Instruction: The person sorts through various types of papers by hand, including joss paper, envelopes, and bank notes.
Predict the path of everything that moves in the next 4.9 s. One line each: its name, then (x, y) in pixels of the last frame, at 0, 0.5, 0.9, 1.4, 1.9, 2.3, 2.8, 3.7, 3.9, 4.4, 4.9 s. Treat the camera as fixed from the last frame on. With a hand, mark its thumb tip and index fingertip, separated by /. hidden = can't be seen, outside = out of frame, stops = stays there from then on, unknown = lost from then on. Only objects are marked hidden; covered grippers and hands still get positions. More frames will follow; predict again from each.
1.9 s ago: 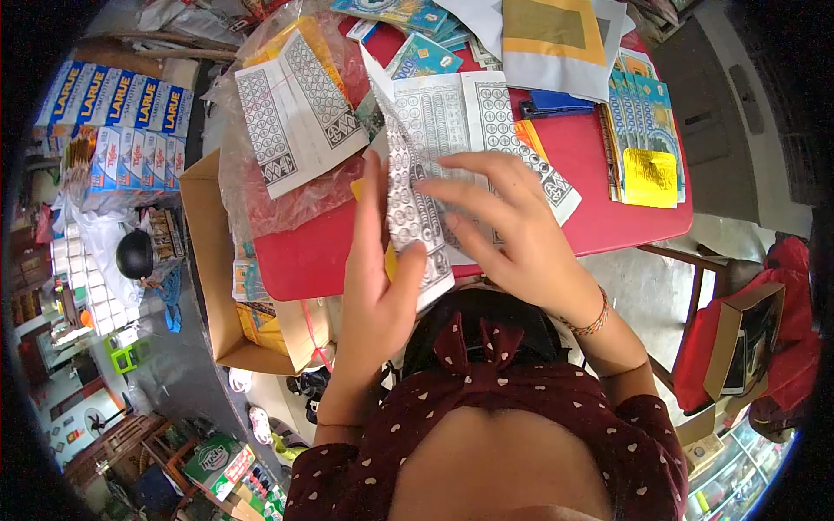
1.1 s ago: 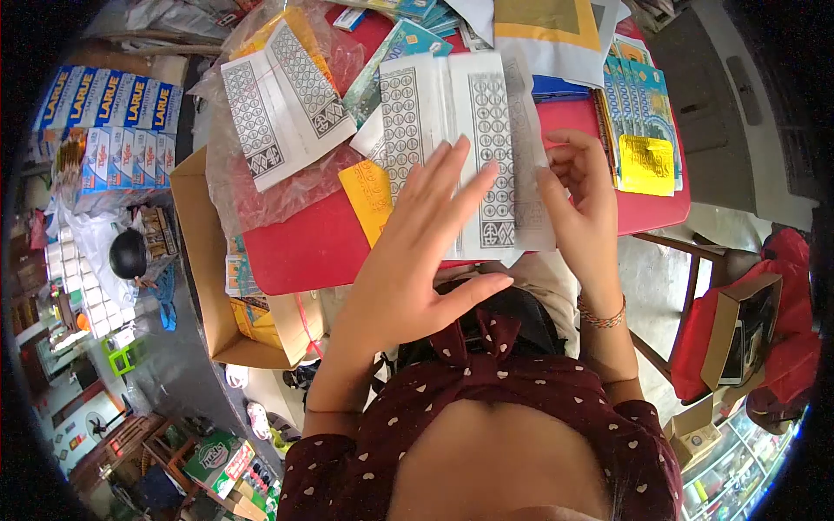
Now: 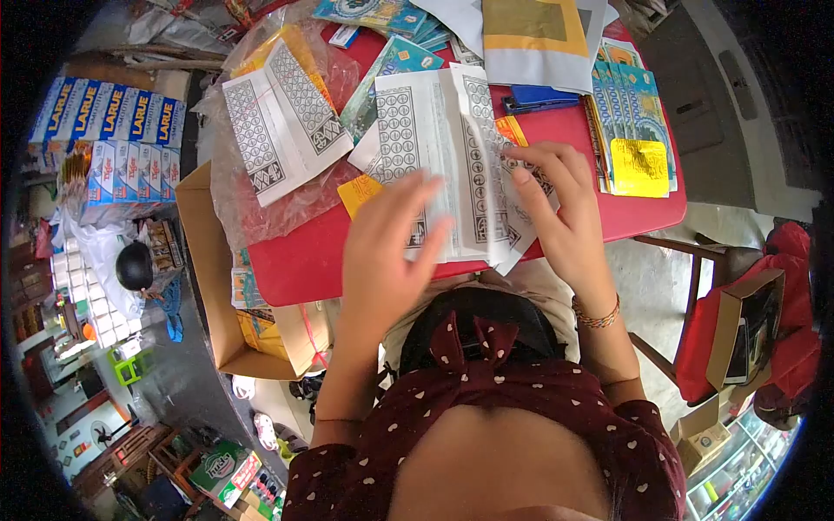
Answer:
white joss paper with black coin print: (440, 159) (451, 155) (452, 148) (611, 121) (633, 135) stops
white joss paper with black coin print: (366, 150) (366, 150) (366, 150) (366, 150) (366, 150) (435, 185) (433, 205) (491, 191) (501, 198) (445, 197) (444, 193)
yellow joss paper with red print: (358, 195) (358, 195) (358, 195) (358, 195) (358, 195) (400, 243) (382, 254) (413, 239) (419, 226) (415, 87) (431, 86)
left hand: (443, 224)/(434, 180) (418, 189)/(387, 143) (414, 200)/(414, 157) (479, 228)/(513, 180) (366, 195)/(349, 184) (374, 213)/(345, 186) (350, 215)/(342, 209) (382, 260)/(381, 226) (417, 232)/(413, 198) (435, 214)/(419, 169) (430, 213)/(422, 181)
right hand: (519, 182)/(515, 157) (504, 197)/(492, 173) (509, 176)/(529, 125) (672, 129)/(691, 83) (680, 132)/(693, 107) (478, 175)/(471, 117) (469, 165)/(472, 120) (560, 131)/(556, 123) (564, 143)/(560, 131) (506, 151)/(513, 127) (518, 159)/(510, 136)

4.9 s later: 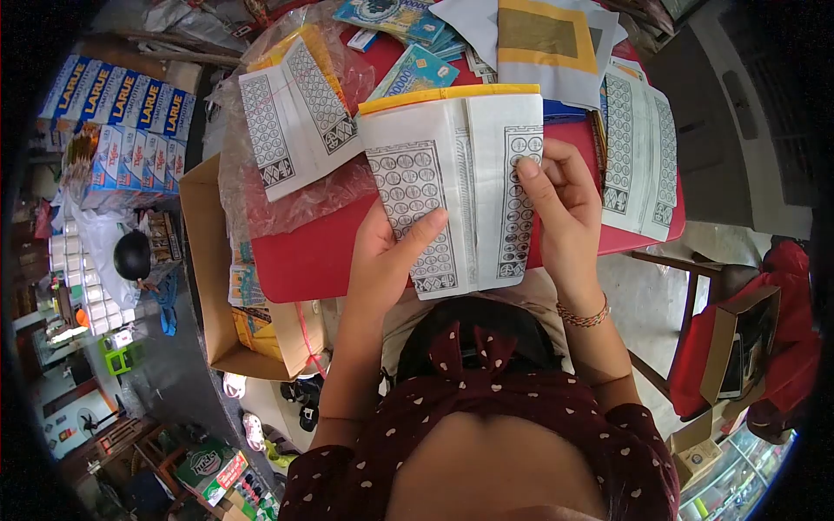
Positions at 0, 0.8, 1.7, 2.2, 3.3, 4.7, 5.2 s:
white joss paper with black coin print: (459, 193) (457, 191) (374, 31) (393, 62) (340, 76) (427, 12) (438, 26)
yellow joss paper with red print: (450, 92) (413, 99) (334, 64) (298, 52) hidden outside hidden
joss paper with gold square and orange border: (545, 40) (545, 40) (545, 40) (570, 31) (412, 72) (453, 99) (456, 120)
left hand: (440, 214)/(433, 184) (422, 205)/(425, 184) (314, 29)/(330, 21) (344, 45)/(361, 37) (312, 48)/(361, 35) (412, 87)/(385, 45) (420, 92)/(403, 75)
right hand: (528, 167)/(521, 145) (526, 172)/(525, 153) (584, 44)/(620, 34) (609, 33)/(617, 24) (467, 34)/(462, 8) (497, 84)/(518, 47) (502, 91)/(511, 68)

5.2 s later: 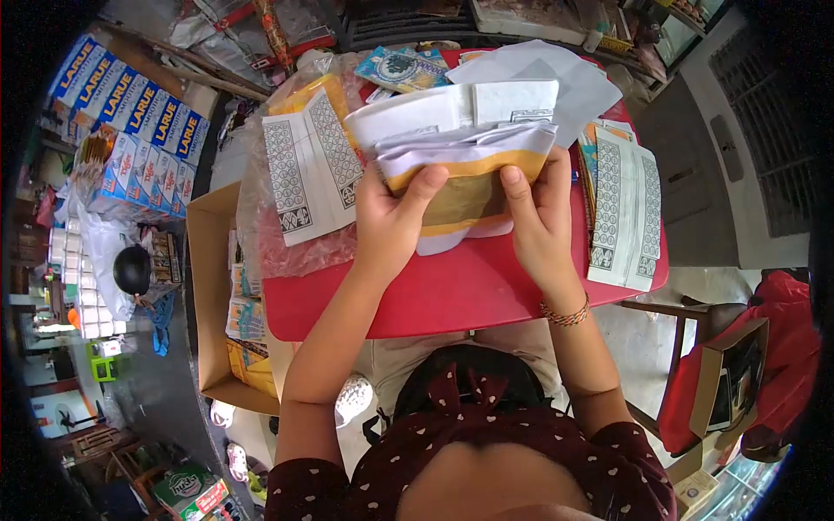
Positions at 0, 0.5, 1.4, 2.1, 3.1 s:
white joss paper with black coin print: (456, 107) (321, 91) (511, 211) (478, 201) hidden
yellow joss paper with red print: hidden hidden (566, 212) (509, 215) (523, 211)
joss paper with gold square and orange border: (465, 193) (423, 151) (474, 256) (441, 277) (443, 282)
white joss paper with silver square: (547, 72) (547, 72) (547, 72) (533, 88) (630, 186)
left hand: (438, 169)/(422, 148) (341, 112)/(376, 98) (481, 243)/(454, 223) (465, 218)/(447, 225) (465, 213)/(453, 227)
right hand: (506, 169)/(515, 145) (503, 178)/(507, 168) (537, 248)/(531, 207) (592, 104)/(596, 111) (678, 164)/(675, 160)

